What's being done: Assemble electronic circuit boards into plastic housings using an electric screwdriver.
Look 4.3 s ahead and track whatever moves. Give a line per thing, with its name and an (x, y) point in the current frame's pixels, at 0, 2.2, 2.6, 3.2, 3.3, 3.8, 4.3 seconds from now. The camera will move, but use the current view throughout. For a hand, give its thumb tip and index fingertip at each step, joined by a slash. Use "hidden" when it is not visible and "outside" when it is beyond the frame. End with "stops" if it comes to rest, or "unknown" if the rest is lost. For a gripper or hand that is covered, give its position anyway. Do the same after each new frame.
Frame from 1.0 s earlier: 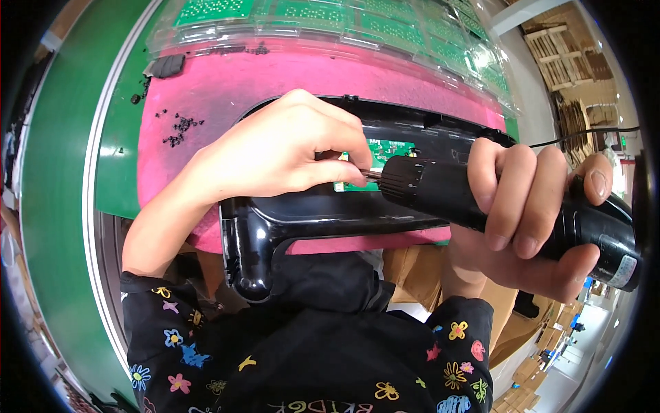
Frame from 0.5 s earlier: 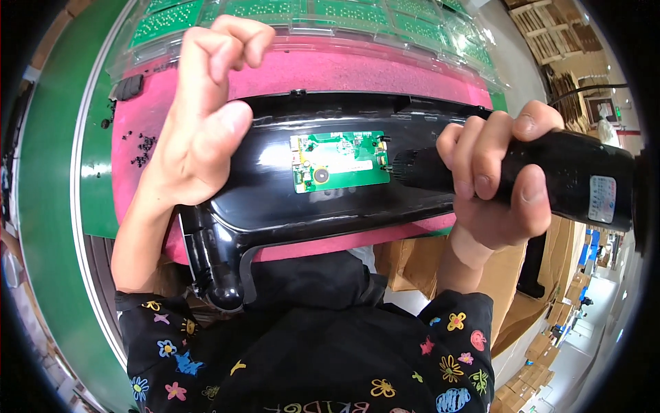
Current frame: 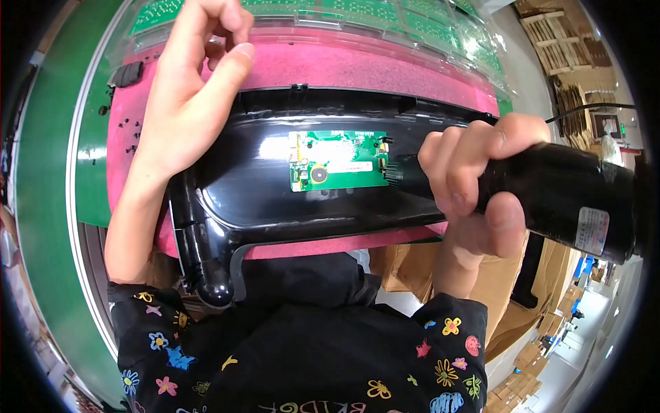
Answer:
black electric screwdriver: (510, 188) (451, 66) stops
black plastic housing: hidden (520, 260) (562, 250) (377, 165) (376, 161) (372, 163) (370, 160)
green circuit board: hidden hidden hidden hidden hidden (472, 21) outside
left hand: (237, 56)/(235, 31) (14, 195)/(18, 182) (39, 100)/(71, 58) (313, 114)/(308, 91) (305, 102)/(301, 84) (302, 97)/(293, 82) (308, 91)/(294, 80)
right hand: (508, 206)/(498, 125) (532, 276)/(535, 273) (591, 283)/(588, 282) (494, 174)/(496, 163) (505, 79)/(505, 57) (479, 39)/(472, 17) (488, 8)/outside

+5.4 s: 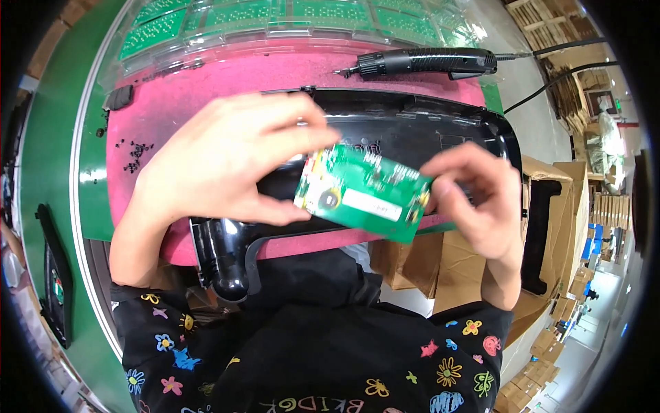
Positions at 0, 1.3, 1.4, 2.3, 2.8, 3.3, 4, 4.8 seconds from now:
black electric screwdriver: (425, 63) (425, 63) (425, 63) (425, 56) (462, 56) (506, 162) (506, 255) (508, 120)
green circuit board: (363, 192) (344, 161) (344, 161) (349, 155) stops
left hand: (292, 203)/(330, 135) (287, 194)/(304, 131) (287, 193)/(303, 131) (314, 172)/(315, 118) (300, 105)/(319, 77) (315, 151)/(321, 145) (327, 177)/(326, 158) (314, 162)/(299, 149)
right hand: (433, 187)/(429, 168) (394, 182)/(399, 138) (394, 182)/(398, 138) (475, 46)/(490, 34) (538, 30)/(481, 4) (635, 207)/(586, 57) unknown

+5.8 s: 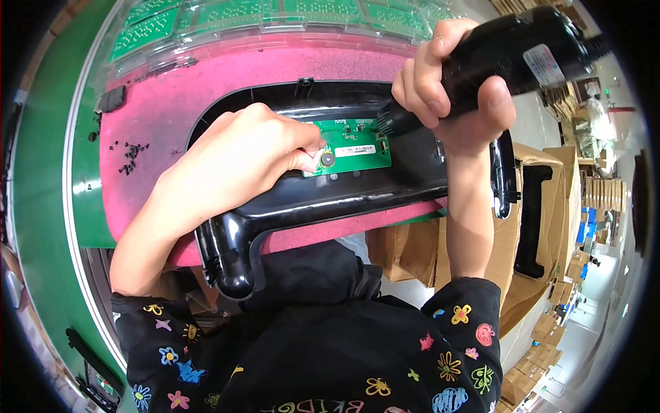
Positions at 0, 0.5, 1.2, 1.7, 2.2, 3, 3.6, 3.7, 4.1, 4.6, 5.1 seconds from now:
black electric screwdriver: (483, 74) (508, 124) (472, 94) (444, 75) (429, 63) (520, 163) (501, 123) (497, 107) (495, 105) (475, 81) (465, 77)
left hand: (310, 164)/(297, 150) (317, 155)/(313, 139) (311, 115)/(312, 95) (296, 103)/(288, 101) (306, 112)/(289, 101) (328, 152)/(338, 119) (253, 62)/(254, 56) (229, 48)/(230, 39) (122, 178)/(122, 137) (125, 156)/(123, 149) (132, 136)/(124, 137)
right hand: (523, 92)/(437, 40) (621, 185)/(571, 75) (609, 207)/(498, 14) (493, 68)/(377, 23) (441, 56)/(351, 31) (604, 237)/(559, 113) (523, 137)/(469, 92) (507, 115)/(455, 79) (524, 114)/(462, 71) (475, 73)/(438, 48) (476, 59)/(441, 43)

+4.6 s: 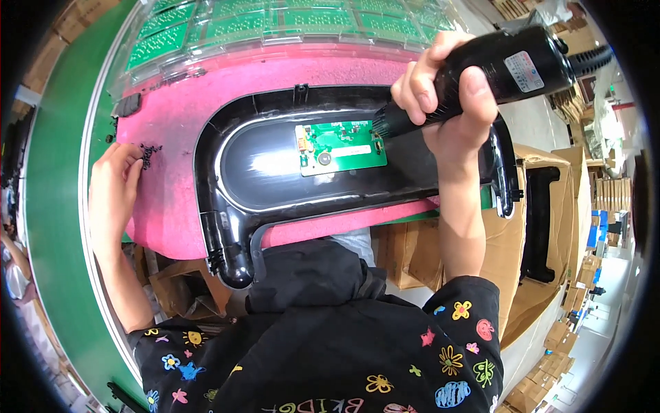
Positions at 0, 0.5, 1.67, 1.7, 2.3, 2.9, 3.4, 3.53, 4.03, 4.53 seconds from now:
black electric screwdriver: (474, 83) (465, 81) (464, 132) (463, 129) (450, 142) (433, 61) (407, 47) stops
black plastic housing: (345, 157) (345, 157) (345, 157) (345, 157) (345, 157) (340, 158) (334, 133) (356, 135) (394, 121) (353, 140)
left hand: (136, 163)/(134, 156) (142, 144)/(135, 145) (296, 157)/(302, 144) (298, 149)/(303, 138) (271, 94)/(285, 85) (266, 104)/(269, 85) (254, 87)/(261, 70) (272, 87)/(274, 74) (272, 126)/(277, 109) (262, 108)/(267, 87)
right hand: (468, 73)/(430, 51) (470, 58)/(433, 45) (555, 216)/(438, 68) (548, 200)/(424, 68) (398, 246)/(330, 98) (446, 12)/(426, 20) (571, 143)/(535, 23) unknown

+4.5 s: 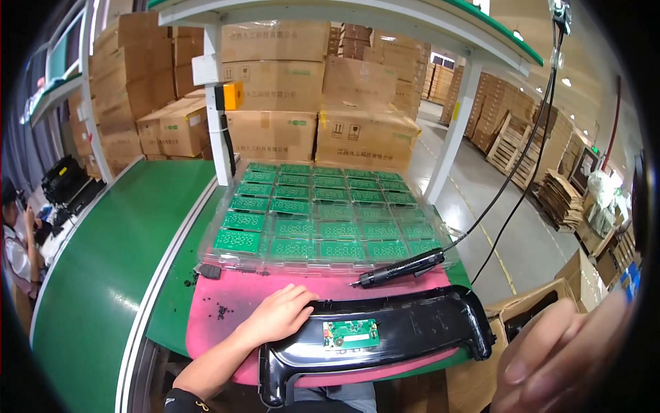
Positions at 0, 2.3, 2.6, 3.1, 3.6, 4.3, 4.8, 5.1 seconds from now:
black plastic housing: (366, 336) hidden hidden hidden (91, 334) stops
black plastic housing: hidden (505, 379) (515, 393) (593, 354) (394, 353) (351, 336) stops
green circuit board: hidden hidden hidden hidden hidden (305, 223) (312, 225) (325, 268)
right hand: (510, 412)/outside (476, 403)/(478, 400) (518, 392)/(523, 391) unknown

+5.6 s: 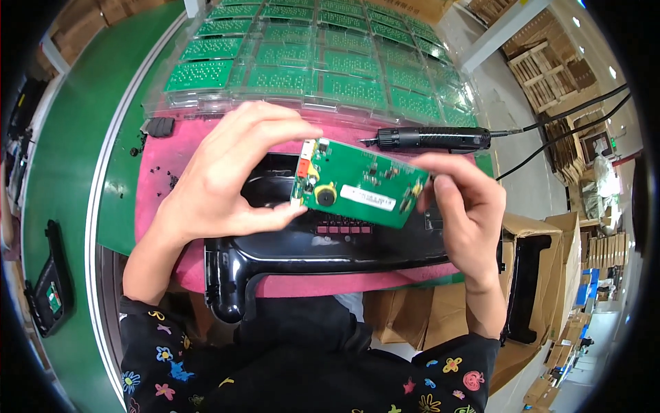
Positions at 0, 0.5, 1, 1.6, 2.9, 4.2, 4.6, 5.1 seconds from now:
black electric screwdriver: (431, 138) (431, 138) (431, 138) (431, 138) (429, 110) (536, 323) (482, 313) (480, 280)
green circuit board: (360, 183) (342, 225) (339, 215) (339, 214) (339, 221) stops
left hand: (293, 201)/(311, 132) (291, 247)/(304, 197) (295, 238)/(305, 187) (296, 236)/(304, 185) (162, 168)/(160, 163) (343, 215)/(346, 202) (327, 224)/(333, 214) (308, 207)/(319, 195)
right hand: (433, 178)/(414, 163) (378, 259)/(388, 209) (376, 239)/(383, 198) (376, 238)/(383, 196) (459, 94)/(443, 83) (573, 351)/(578, 278) (550, 362)/(558, 279) (535, 332)/(534, 236)

